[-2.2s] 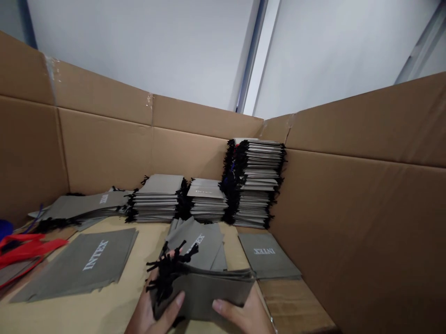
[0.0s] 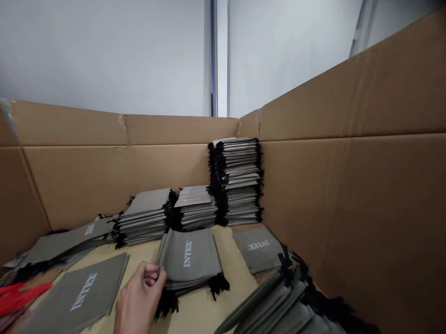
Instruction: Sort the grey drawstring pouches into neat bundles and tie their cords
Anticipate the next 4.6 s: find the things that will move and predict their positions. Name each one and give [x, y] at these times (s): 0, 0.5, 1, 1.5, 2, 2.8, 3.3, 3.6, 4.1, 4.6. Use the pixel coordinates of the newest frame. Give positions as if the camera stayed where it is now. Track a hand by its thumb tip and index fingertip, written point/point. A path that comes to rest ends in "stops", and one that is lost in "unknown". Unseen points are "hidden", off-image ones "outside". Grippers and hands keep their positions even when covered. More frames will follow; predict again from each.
left hand: [163, 270]/[157, 274] [161, 269]/[150, 269] outside outside/[30, 328] outside/[42, 324] outside/[26, 332] outside outside/[34, 332] outside/[33, 333] outside

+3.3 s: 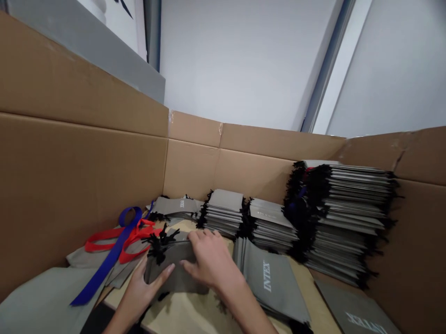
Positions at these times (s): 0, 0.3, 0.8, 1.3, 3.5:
left hand: [171, 264]/[166, 254] [169, 265]/[165, 253] [169, 265]/[165, 253] [169, 265]/[163, 254] [165, 267]/[159, 261]
right hand: [182, 263]/[190, 246] [179, 268]/[190, 245] [176, 269]/[182, 247] [184, 270]/[193, 242] [205, 239]/[205, 232]

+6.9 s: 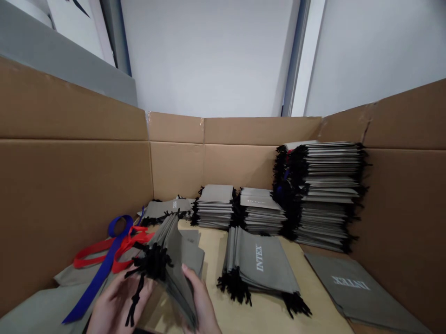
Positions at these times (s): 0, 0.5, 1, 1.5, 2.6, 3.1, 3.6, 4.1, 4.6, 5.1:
bundle of grey drawstring pouches, plain side showing: [174, 269] [182, 264] [200, 254] [207, 253] [206, 254] [161, 280] [169, 281] stops
left hand: [134, 274]/[135, 267] [136, 273]/[125, 267] [147, 277]/[137, 263] [146, 275]/[143, 266] [142, 278]/[140, 276] unknown
right hand: [186, 267]/[175, 263] [190, 268]/[187, 269] [212, 256]/[209, 261] [218, 255]/[216, 260] [217, 254]/[216, 257] [177, 266]/[179, 266] [188, 272]/[205, 248] [139, 329]/[123, 331] [144, 329]/[132, 327] [146, 330]/[139, 330]

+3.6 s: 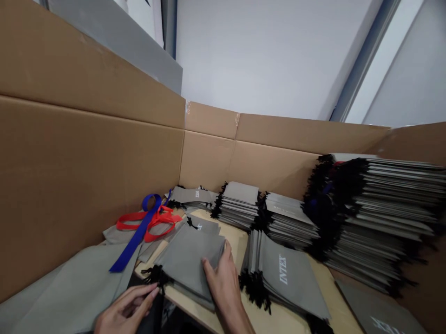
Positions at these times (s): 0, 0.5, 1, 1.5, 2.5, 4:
left hand: [156, 294]/[156, 287] [156, 295]/[153, 287] [156, 301]/[157, 293] [161, 296]/[161, 291] [161, 296]/[166, 295] [169, 300]/[167, 300]
right hand: [208, 258]/[225, 239] [166, 293]/[154, 290] [168, 294]/[159, 289] [170, 296]/[164, 293] [170, 299]/[165, 297] [174, 298]/[171, 300]

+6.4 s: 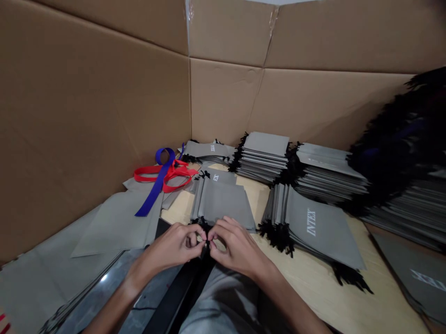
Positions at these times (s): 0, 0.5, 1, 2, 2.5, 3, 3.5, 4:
left hand: [201, 243]/[205, 244] [196, 244]/[201, 246] [197, 245]/[203, 244] [201, 248]/[204, 247] [198, 248]/[203, 246] [198, 251]/[205, 245] [206, 248]/[205, 248] [208, 248]/[204, 254]
right hand: [215, 243]/[210, 244] [211, 244]/[207, 243] [211, 243]/[210, 243] [211, 243]/[210, 243] [211, 245]/[211, 245] [212, 243]/[210, 243] [214, 247]/[210, 248] [216, 253]/[212, 250]

